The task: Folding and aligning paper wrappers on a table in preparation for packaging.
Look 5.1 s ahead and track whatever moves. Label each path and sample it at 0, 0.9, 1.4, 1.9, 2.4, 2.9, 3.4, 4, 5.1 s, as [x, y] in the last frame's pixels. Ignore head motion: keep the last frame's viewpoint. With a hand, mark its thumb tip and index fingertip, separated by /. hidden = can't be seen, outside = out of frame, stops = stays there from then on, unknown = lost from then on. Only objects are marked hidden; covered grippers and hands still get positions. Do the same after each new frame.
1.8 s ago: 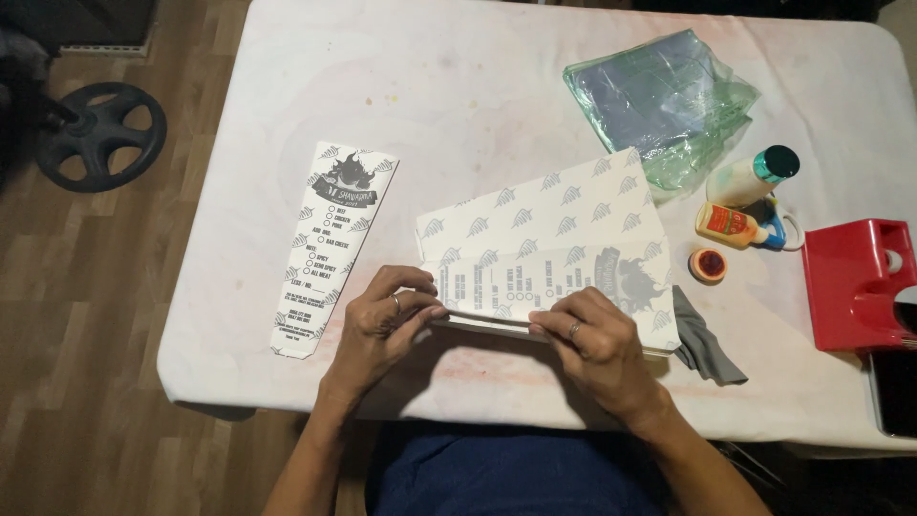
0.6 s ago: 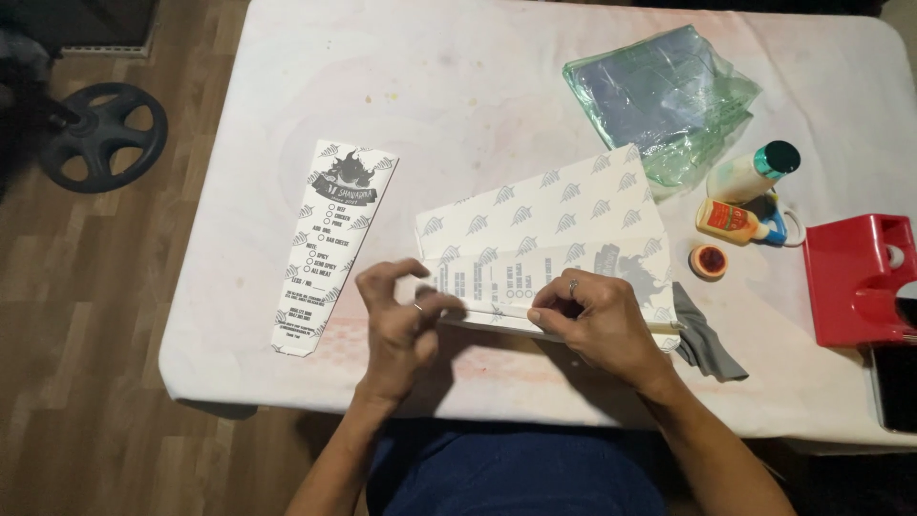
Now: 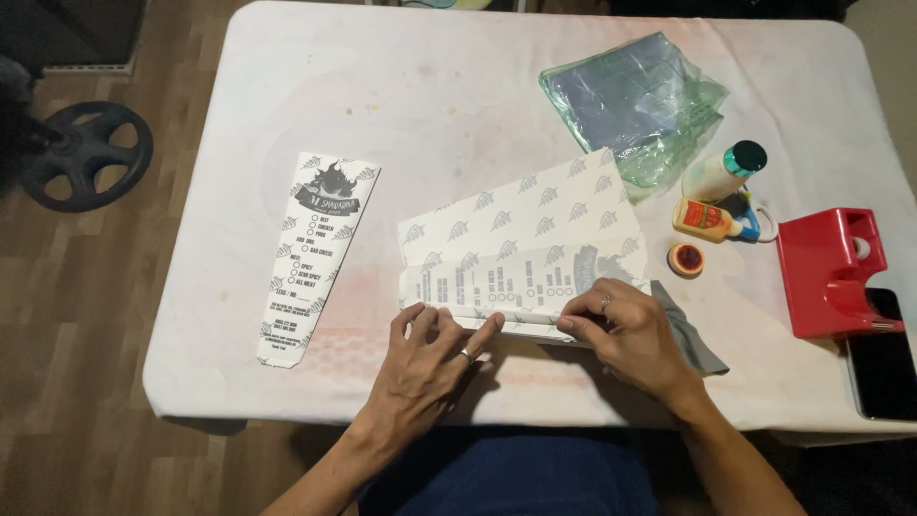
small round orange cap: [685, 259] [685, 259] [685, 259] [615, 288] [570, 294] [525, 300] [483, 306] [463, 302] hidden
left hand: [473, 355]/[493, 314] [493, 378]/[534, 314] [494, 371]/[533, 313] [468, 351]/[530, 313] [490, 378]/[530, 315] [473, 361]/[528, 315] [509, 358]/[502, 308] [488, 328]/[485, 308] [382, 312]/[373, 272]
right hand: [561, 317]/[568, 314] [583, 320]/[592, 314] [672, 308]/[676, 302] [628, 292]/[633, 286] [613, 354]/[609, 329] [607, 343]/[606, 319] [498, 347]/[510, 276] [547, 335]/[543, 322] [544, 331]/[541, 322]

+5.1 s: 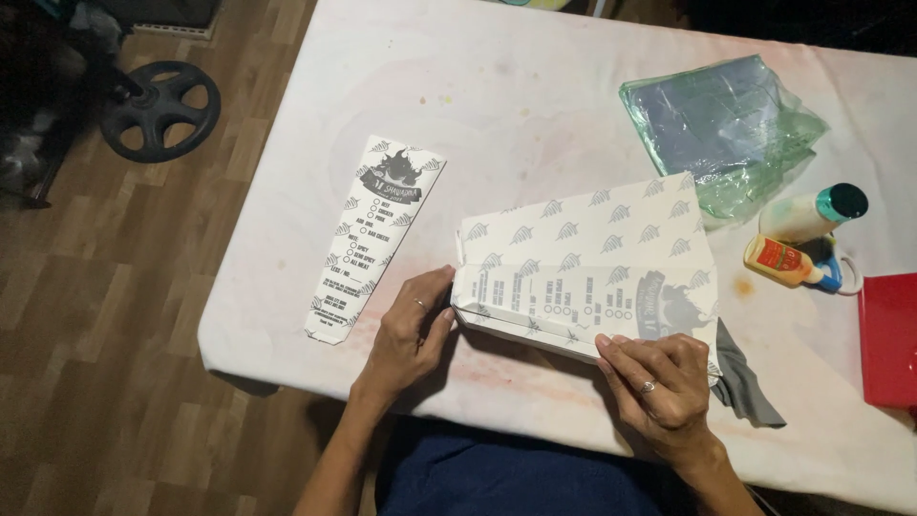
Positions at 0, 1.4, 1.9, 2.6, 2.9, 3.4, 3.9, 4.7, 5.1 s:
printed white paper wrapper: [590, 272] [599, 271] [600, 271] [602, 267] [601, 270] [595, 299] stops
left hand: [441, 306]/[438, 265] [440, 292]/[434, 267] [577, 380]/[586, 351] [599, 363]/[588, 323] [597, 360]/[588, 322] [594, 356]/[587, 325] [531, 302]/[538, 296] [524, 305]/[532, 302] [529, 308]/[533, 307]
right hand: [604, 352]/[604, 342] [609, 350]/[608, 339] [617, 344]/[607, 337] [623, 208]/[629, 208] [614, 188]/[615, 195] [616, 331]/[618, 324] [611, 327]/[613, 331] [669, 354]/[666, 355] [667, 354]/[667, 352]

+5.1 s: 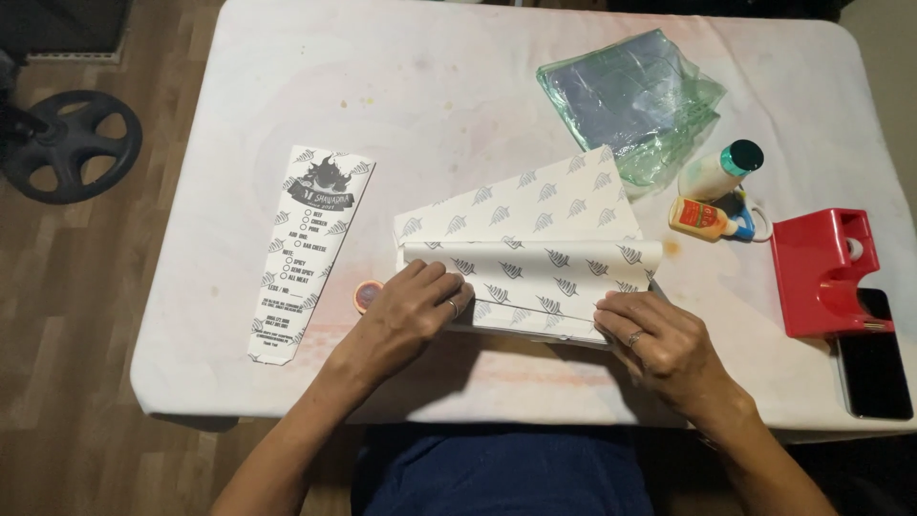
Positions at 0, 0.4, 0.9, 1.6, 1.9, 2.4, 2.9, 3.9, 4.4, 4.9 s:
printed white paper wrapper: [527, 284] [528, 283] [530, 289] [516, 289] [513, 289] [509, 289] [499, 296] [511, 295] [513, 282] [519, 288]
left hand: [464, 299]/[468, 298] [470, 303]/[479, 296] [479, 311]/[485, 310] [473, 295]/[486, 299] [492, 319]/[517, 296] [497, 333]/[522, 311] [488, 322]/[503, 318] [480, 336]/[528, 311] [495, 333]/[531, 305] [496, 335]/[529, 309]
right hand: [598, 323]/[598, 321] [596, 322]/[598, 322] [598, 323]/[597, 326] [583, 327]/[578, 317] [578, 329]/[568, 318] [478, 306]/[460, 283] [406, 299]/[390, 287] [634, 277]/[620, 253] [599, 268]/[592, 238] [407, 271]/[394, 259]

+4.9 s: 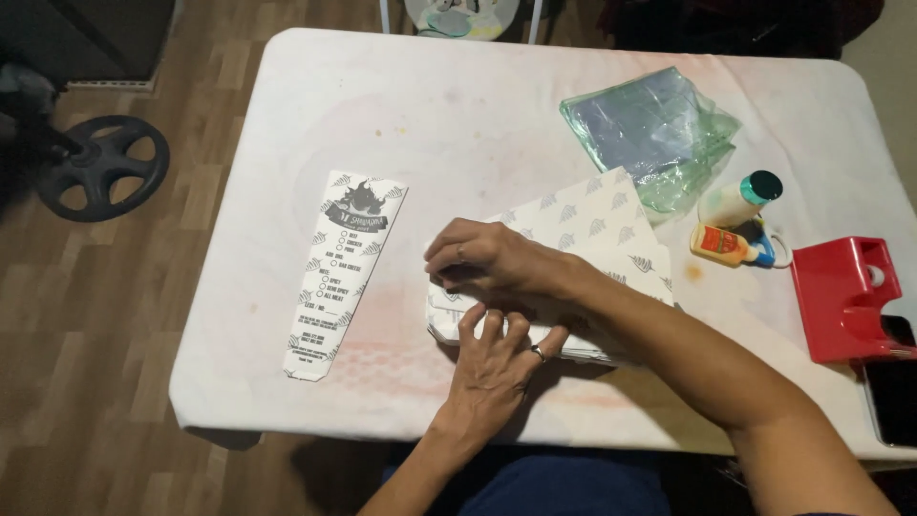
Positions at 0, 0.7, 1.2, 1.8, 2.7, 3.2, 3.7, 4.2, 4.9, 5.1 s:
printed white paper wrapper: [556, 305] [555, 301] [562, 304] [560, 299] [351, 254] [356, 249] [349, 264] stops
printed white paper wrapper: [570, 229] [570, 229] [570, 229] [570, 229] [570, 229] [570, 229] [570, 229] [570, 270] stops
left hand: [528, 353]/[562, 327] [524, 345]/[568, 317] [557, 359]/[568, 317] [524, 321]/[526, 326] [361, 303]/[323, 278] [387, 295]/[349, 267] [482, 339]/[469, 303] [471, 339]/[443, 282] [471, 345]/[448, 297] [466, 339]/[447, 297]
right hand: [445, 288]/[434, 276] [541, 280]/[527, 259] [591, 287]/[581, 271] [704, 291]/[710, 274] [618, 366]/[623, 339] [621, 347]/[620, 340] [640, 358]/[645, 327] [650, 369]/[678, 322] [569, 354]/[572, 335] [561, 345]/[560, 339]

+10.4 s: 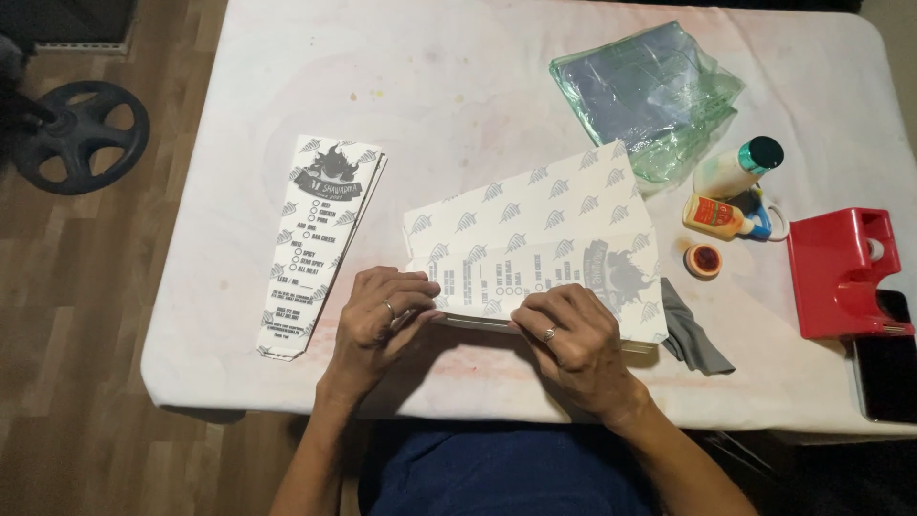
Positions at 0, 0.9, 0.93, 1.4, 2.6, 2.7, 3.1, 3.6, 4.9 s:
left hand: [442, 309]/[439, 306] [442, 297]/[427, 304] [442, 297]/[427, 304] [442, 295]/[425, 305] [513, 374]/[525, 312] [512, 382]/[529, 313] [485, 350]/[549, 313] [496, 364]/[552, 314] [483, 349]/[548, 312]
right hand: [513, 321]/[514, 322] [514, 308]/[515, 299] [515, 309]/[515, 298] [519, 310]/[517, 301] [560, 314]/[566, 310] [560, 316]/[566, 311] [594, 318]/[605, 317] [603, 318]/[616, 318] [680, 277]/[691, 271]

